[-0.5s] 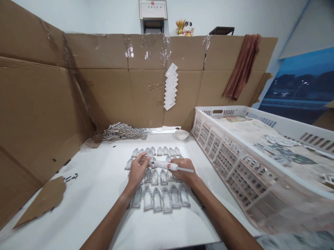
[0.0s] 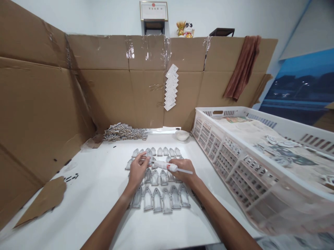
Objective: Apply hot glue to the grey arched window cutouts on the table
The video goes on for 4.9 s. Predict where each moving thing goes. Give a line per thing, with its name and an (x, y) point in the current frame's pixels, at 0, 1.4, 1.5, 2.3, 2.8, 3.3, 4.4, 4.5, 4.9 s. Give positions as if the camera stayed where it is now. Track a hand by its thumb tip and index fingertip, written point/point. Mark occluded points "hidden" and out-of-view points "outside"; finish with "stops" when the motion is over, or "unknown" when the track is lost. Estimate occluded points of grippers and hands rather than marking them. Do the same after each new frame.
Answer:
white hot glue gun: (166, 166) (174, 154) (175, 153) (179, 153) (180, 153) (174, 163) (173, 162) (173, 162) (171, 165)
grey arched window cutout: (149, 160) (157, 159) (158, 158) (152, 160) hidden hidden hidden hidden hidden
grey arched window cutout: hidden hidden hidden (170, 158) (158, 155) (153, 158) stops
left hand: (151, 156)/(148, 153) (157, 159)/(156, 155) (157, 160)/(157, 155) (171, 160)/(169, 157) (160, 156)/(159, 155) (155, 159)/(153, 159) (155, 161)/(153, 160) (155, 161)/(153, 159) (153, 160)/(152, 156)
right hand: (169, 166)/(170, 167) (177, 156)/(178, 157) (178, 155)/(179, 157) (180, 153)/(181, 155) (181, 156)/(181, 162) (174, 164)/(175, 168) (173, 163)/(176, 169) (173, 164)/(176, 169) (173, 163)/(173, 166)

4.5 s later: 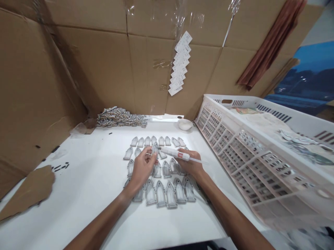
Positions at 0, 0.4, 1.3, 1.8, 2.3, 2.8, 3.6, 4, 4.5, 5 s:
white hot glue gun: (176, 153) (174, 156) (170, 159) (169, 158) (168, 161) (181, 145) (195, 135) (194, 135) (193, 137) (184, 140)
grey arched window cutout: (155, 150) (153, 149) (152, 149) (152, 149) (151, 149) (149, 146) (167, 145) (166, 147) (165, 149) (164, 151)
grey arched window cutout: hidden hidden hidden hidden hidden hidden hidden hidden (178, 145) (157, 147)
left hand: (157, 152)/(155, 150) (155, 152)/(154, 146) (153, 148)/(150, 147) (153, 148)/(150, 147) (154, 148)/(150, 147) (150, 147)/(146, 146) (168, 145)/(166, 142) (177, 147)/(173, 144) (179, 146)/(177, 142) (162, 150)/(154, 146)
right hand: (176, 155)/(179, 160) (176, 155)/(176, 157) (174, 160)/(173, 160) (175, 159)/(176, 161) (174, 159)/(174, 159) (185, 150)/(183, 148) (197, 138)/(195, 141) (196, 138)/(194, 141) (194, 138)/(193, 142) (185, 143)/(185, 146)

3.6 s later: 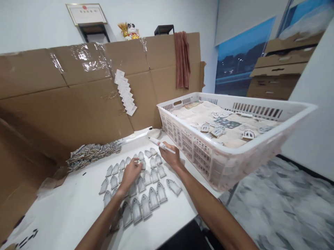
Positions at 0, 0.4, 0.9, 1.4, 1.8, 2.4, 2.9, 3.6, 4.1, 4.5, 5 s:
white hot glue gun: (160, 144) (158, 145) (158, 146) (151, 153) (143, 168) (145, 169) (145, 171) (143, 177) stops
grey arched window cutout: (141, 163) (140, 165) (137, 168) (134, 172) stops
grey arched window cutout: hidden hidden (151, 158) (127, 171) (123, 176) (124, 179) (124, 179) (119, 178) stops
left hand: (141, 163)/(140, 160) (149, 161)/(146, 160) (151, 159)/(149, 156) (130, 171)/(126, 170) (124, 177)/(122, 175) (125, 180)/(122, 178) (125, 180)/(122, 178) (118, 178)/(118, 174) stops
right hand: (162, 146)/(162, 149) (160, 147)/(161, 149) (159, 147)/(160, 150) (152, 155)/(154, 158) (146, 170)/(150, 172) (147, 172)/(152, 174) (147, 172)/(150, 174) (144, 174)/(147, 174) (145, 177)/(147, 177) (147, 178)/(147, 177) (149, 177)/(148, 177)

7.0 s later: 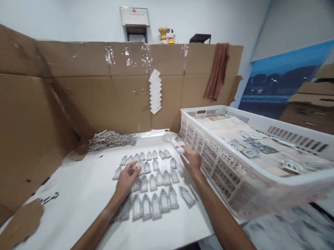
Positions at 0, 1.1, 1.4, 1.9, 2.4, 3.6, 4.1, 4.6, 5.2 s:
white hot glue gun: (177, 148) (182, 148) (180, 147) (171, 149) (158, 163) (161, 164) (160, 166) (158, 167) (156, 170)
grey arched window cutout: (140, 167) (150, 164) (153, 163) hidden hidden hidden hidden hidden hidden
grey arched window cutout: hidden hidden (173, 159) (140, 160) (141, 161) (142, 166) (139, 164) (136, 164) (138, 166)
left hand: (141, 167)/(138, 163) (171, 160)/(168, 159) (174, 161)/(171, 156) (143, 157)/(138, 155) (143, 164)/(140, 161) (142, 166)/(141, 162) (140, 167)/(141, 162) (135, 164)/(134, 162) (138, 165)/(137, 163)
right hand: (181, 151)/(181, 151) (183, 151)/(182, 151) (182, 150)/(181, 151) (171, 153)/(171, 152) (158, 168)/(160, 170) (160, 168)/(163, 173) (159, 170)/(162, 173) (159, 172)/(164, 175) (156, 175)/(163, 178)

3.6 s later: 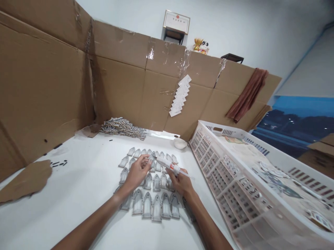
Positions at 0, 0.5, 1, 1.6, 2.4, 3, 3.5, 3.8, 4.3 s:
white hot glue gun: (170, 166) (169, 167) (167, 168) (164, 170) (164, 169) (164, 170) (162, 171) (160, 171) (168, 168)
grey arched window cutout: (151, 161) (149, 159) (146, 157) (148, 160) (148, 159) (148, 158) (148, 157) (145, 158) (144, 157)
left hand: (152, 162)/(151, 157) (150, 162)/(150, 156) (147, 157)/(144, 155) (149, 159)/(146, 156) (149, 159)/(147, 157) (149, 158)/(146, 156) (149, 159)/(146, 157) (148, 160)/(146, 158) (147, 156)/(141, 155)
right hand: (168, 169)/(169, 175) (167, 170)/(169, 175) (167, 172)/(171, 177) (164, 175)/(169, 180) (164, 174)/(166, 179) (164, 175)/(167, 180) (163, 175)/(166, 181) (161, 176)/(163, 179) (172, 172)/(168, 162)

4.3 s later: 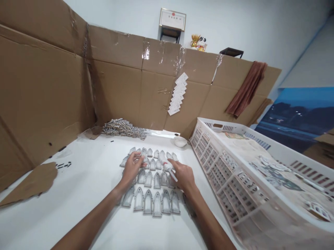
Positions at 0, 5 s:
white hot glue gun: (168, 167) (190, 156)
grey arched window cutout: (144, 157) (167, 166)
right hand: (172, 170)/(168, 161) (189, 159)/(193, 158)

